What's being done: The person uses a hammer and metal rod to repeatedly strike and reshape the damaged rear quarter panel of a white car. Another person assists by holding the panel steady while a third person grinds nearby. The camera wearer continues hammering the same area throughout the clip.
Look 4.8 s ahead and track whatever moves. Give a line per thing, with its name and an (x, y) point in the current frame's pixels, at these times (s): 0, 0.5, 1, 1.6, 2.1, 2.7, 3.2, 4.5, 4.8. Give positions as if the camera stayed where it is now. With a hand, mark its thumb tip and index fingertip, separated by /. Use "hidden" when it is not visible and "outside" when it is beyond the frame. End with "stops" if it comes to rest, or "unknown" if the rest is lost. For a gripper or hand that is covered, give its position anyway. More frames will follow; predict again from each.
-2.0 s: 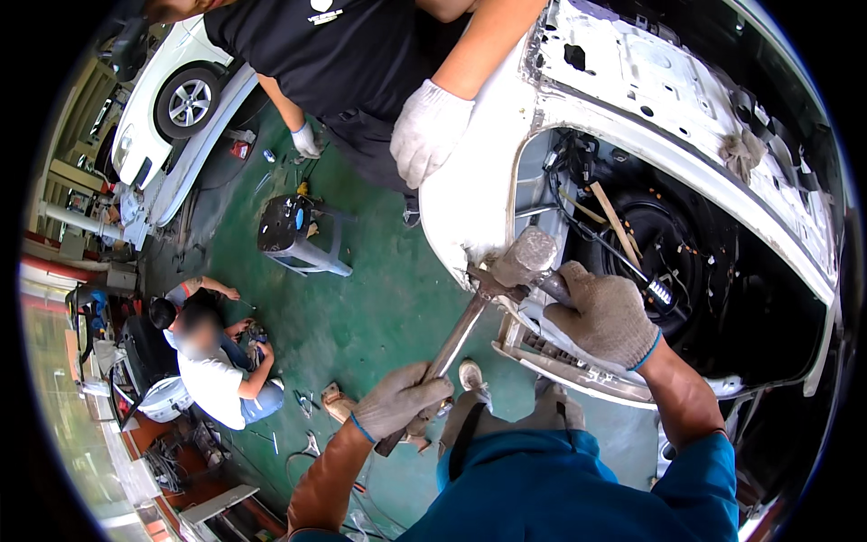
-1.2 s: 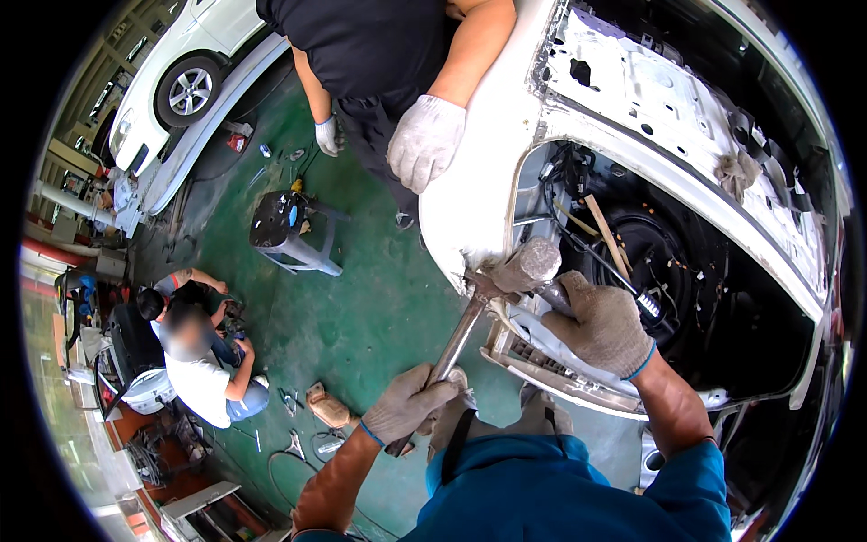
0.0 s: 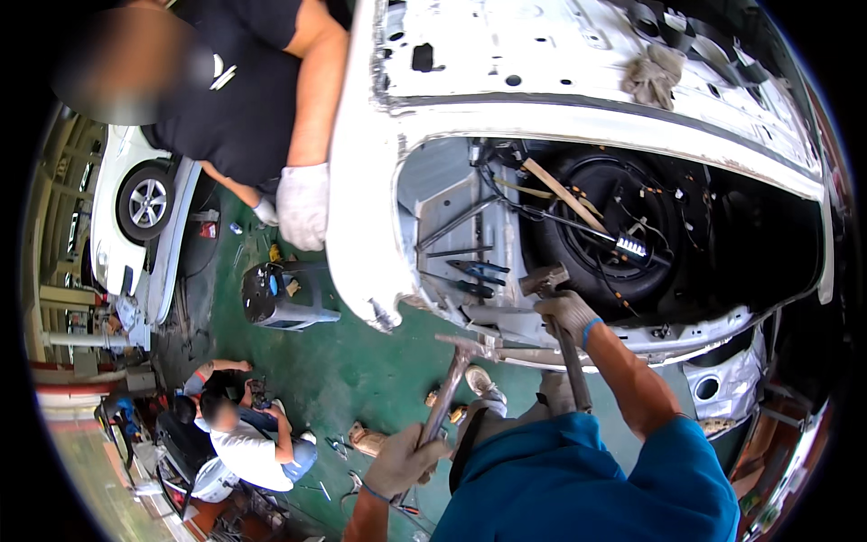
short sledgehammer with dark handle: (564, 332) (489, 253) (480, 248) stops
body hammer with steel handle: (443, 398) (465, 420) (465, 394) (533, 329) (502, 342) (515, 332) (571, 309) (571, 321) (530, 325)
left hand: (446, 444)/(439, 449) (483, 452)/(481, 462) (498, 432)/(489, 433) (368, 359)/(348, 347) (366, 330)/(332, 305) (371, 322)/(339, 293) (426, 313)/(374, 315) (433, 341)/(421, 302) (495, 380)/(502, 362)
right hand: (538, 310)/(545, 314) (475, 239)/(478, 245) (495, 319)/(486, 309) (534, 331)/(511, 330) (507, 365)/(497, 365) (519, 351)/(514, 356) (558, 309)/(564, 311) (560, 325)/(565, 326) (539, 348)/(528, 330)

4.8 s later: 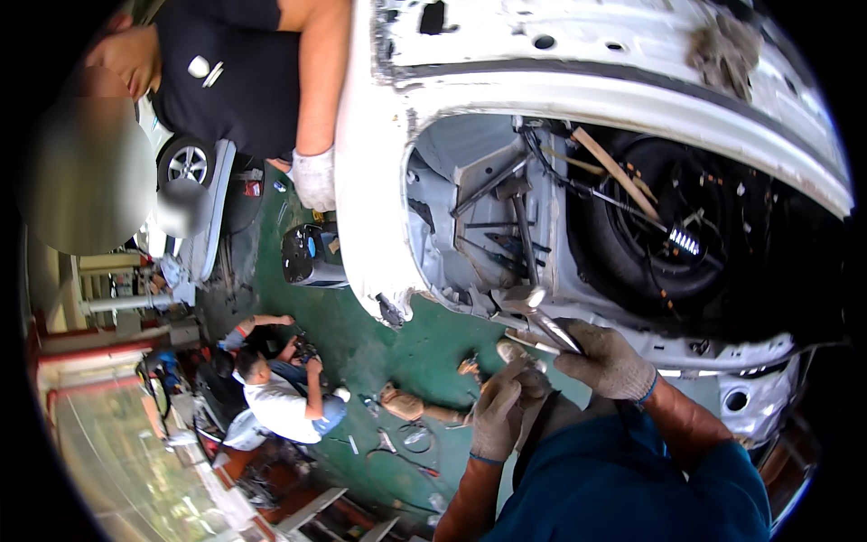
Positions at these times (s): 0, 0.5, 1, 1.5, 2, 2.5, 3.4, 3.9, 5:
body hammer with steel handle: (555, 333) (588, 363) (565, 349) (475, 256) (468, 256) (490, 271) (495, 267) (500, 255) (523, 215)
left hand: (510, 385)/(523, 362) (557, 406)/(552, 370) (547, 348)/(566, 323) (373, 309)/(333, 287) (394, 299)/(343, 282) (399, 302)/(344, 280) (403, 297)/(339, 279) (409, 300)/(352, 280) (395, 303)/(343, 285)
right hand: (560, 362)/(553, 337) (570, 379)/(557, 350) (641, 358)/(628, 327) (542, 228)/(544, 237) (487, 219)/(496, 226) (504, 240)/(499, 239) (492, 239)/(493, 240) (497, 231)/(497, 232) (571, 204)/(575, 213)

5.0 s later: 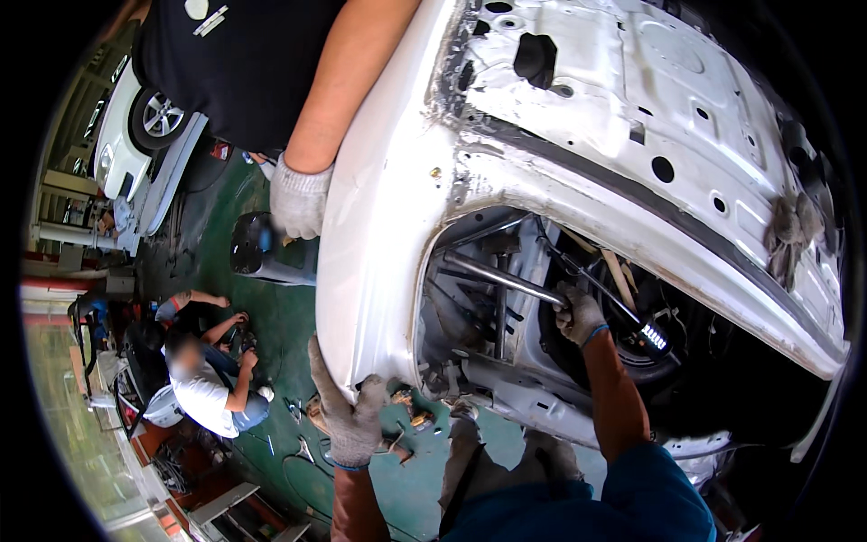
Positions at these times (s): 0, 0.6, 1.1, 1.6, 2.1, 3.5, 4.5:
body hammer with steel handle: (509, 280) (451, 264) stops
chrome slide hammer with hook: (603, 290) (607, 287) (594, 289) (502, 512) outside (334, 528) (337, 519)
left hand: (373, 379)/(309, 338) (364, 376)/(306, 335) (376, 405)/(304, 350) (502, 447)/(508, 453) (451, 444)/(462, 454) (396, 431)/(397, 468) (389, 429)/(385, 468)
right hand: (561, 281)/(563, 293) (626, 311)/(634, 304) (635, 335)/(639, 328) (556, 537)/(563, 527) outside outside outside

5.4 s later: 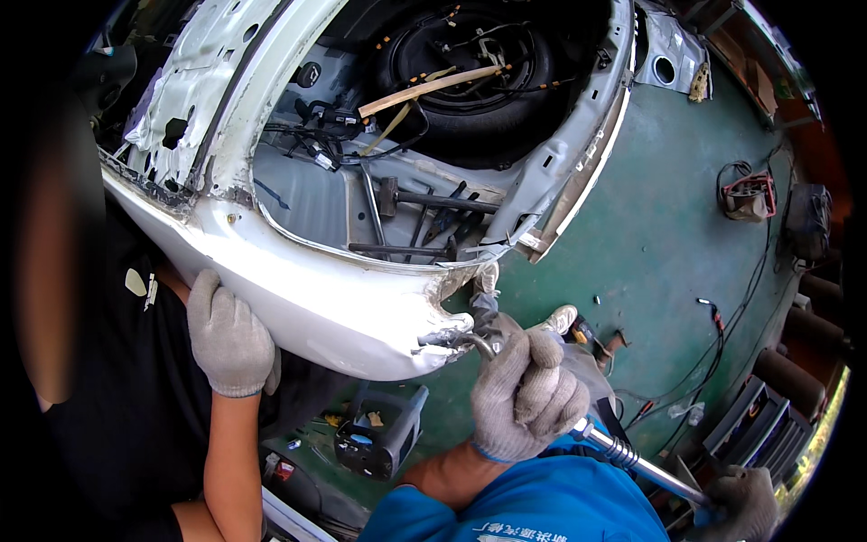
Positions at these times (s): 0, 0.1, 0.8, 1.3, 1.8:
left hand: (505, 330)/(549, 357) (506, 330)/(552, 352) (515, 345)/(557, 370) (498, 341)/(539, 369) (513, 334)/(558, 357)
right hand: (700, 531)/(713, 502) (697, 527)/(711, 498) outside/(674, 517) (688, 532)/(701, 503) (675, 539)/(687, 512)

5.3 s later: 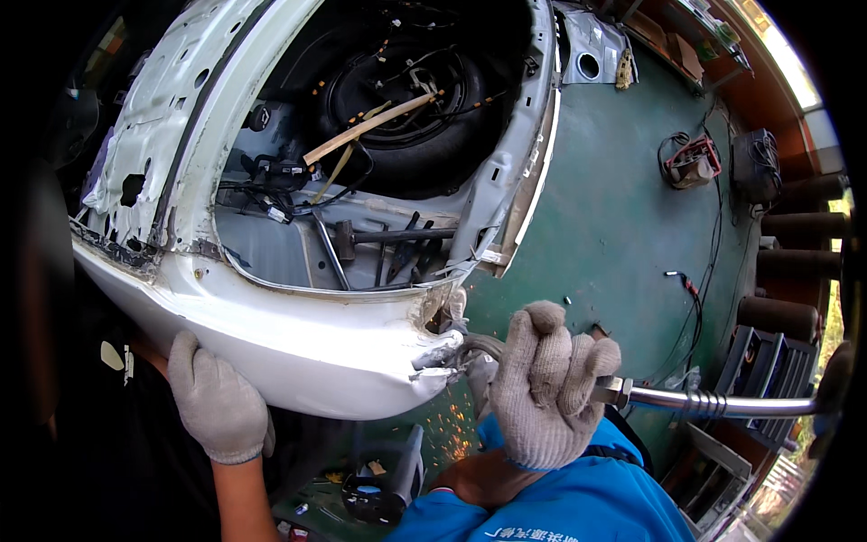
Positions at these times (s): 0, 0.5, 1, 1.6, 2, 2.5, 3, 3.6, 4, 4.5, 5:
chrome slide hammer with hook: (657, 398) (648, 416) (638, 407) (639, 400) (669, 367) (633, 352) (621, 272) (595, 156) (563, 142) (511, 171) (499, 144)
left hand: (504, 315)/(546, 310) (490, 334)/(536, 316) (403, 421)/(404, 373) (420, 381)/(459, 375) (539, 291)/(579, 284) (574, 265)/(604, 252) (528, 221)/(534, 212) (498, 174)/(502, 163) (487, 217)/(487, 212) (430, 286)/(441, 280) (429, 301)/(414, 314)
right hand: (801, 457)/(805, 417) (796, 452)/(793, 415) (643, 395)/(629, 386) (581, 363)/(551, 387) (678, 373)/(655, 368) (720, 398)/(706, 383) (727, 280)/(718, 272) (667, 110)/(660, 110) (604, 68)/(596, 68) (557, 66)/(548, 60) (534, 54)/(528, 53)

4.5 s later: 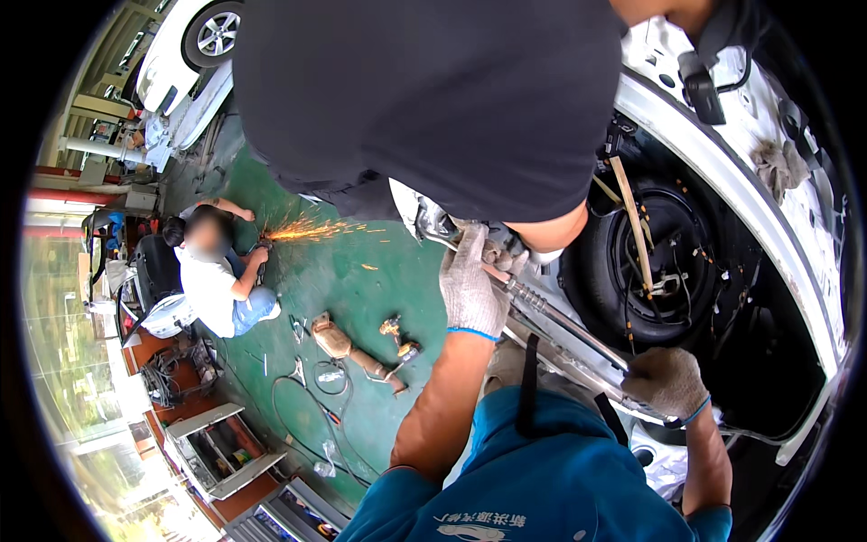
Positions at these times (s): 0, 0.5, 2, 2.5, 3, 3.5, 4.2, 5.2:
chrome slide hammer with hook: (549, 312) (572, 310) (562, 264) (565, 260) (564, 263) (573, 278) (565, 289) (558, 296)
left hand: (477, 225)/(479, 234) (467, 224)/(460, 212) (449, 203)/(472, 205) (444, 203)/(472, 205) (438, 203)/(469, 209) (432, 205)/(460, 212) (438, 210)/(469, 218) (439, 215)/(467, 226)
right hand: (629, 386)/(638, 383) (642, 366)/(647, 365) (669, 332)/(676, 326) (670, 330)/(677, 324) (670, 329)/(676, 325) (685, 364)/(691, 361) (665, 410)/(678, 379) (661, 419)/(675, 393)

